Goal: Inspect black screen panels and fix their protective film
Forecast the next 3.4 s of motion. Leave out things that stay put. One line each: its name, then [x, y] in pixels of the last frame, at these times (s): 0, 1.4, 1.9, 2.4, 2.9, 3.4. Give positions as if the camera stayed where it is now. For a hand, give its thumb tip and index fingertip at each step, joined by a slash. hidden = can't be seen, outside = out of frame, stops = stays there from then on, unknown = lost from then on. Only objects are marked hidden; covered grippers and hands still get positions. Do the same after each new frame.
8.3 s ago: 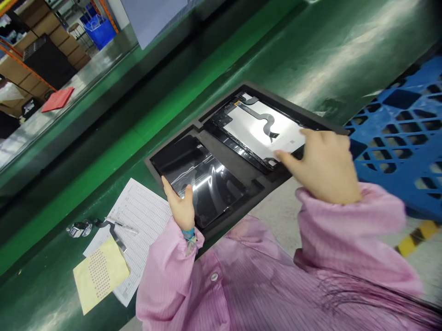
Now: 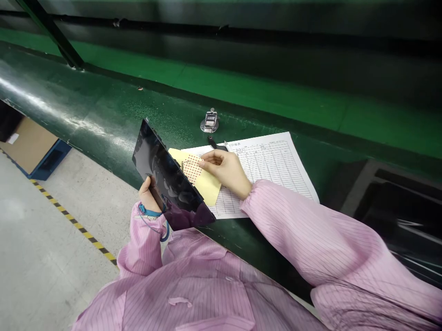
black screen panel with silver back: [170, 179] [313, 204] [302, 198] [289, 216] [302, 235] [287, 207]
clear protective film: hidden [324, 204] [342, 261] [295, 215] [312, 240] [288, 204]
left hand: [149, 177]/[145, 175] [274, 225]/[256, 211] [268, 226]/[251, 206] [286, 217]/[268, 201] [301, 214]/[296, 203] [277, 208]/[263, 198]

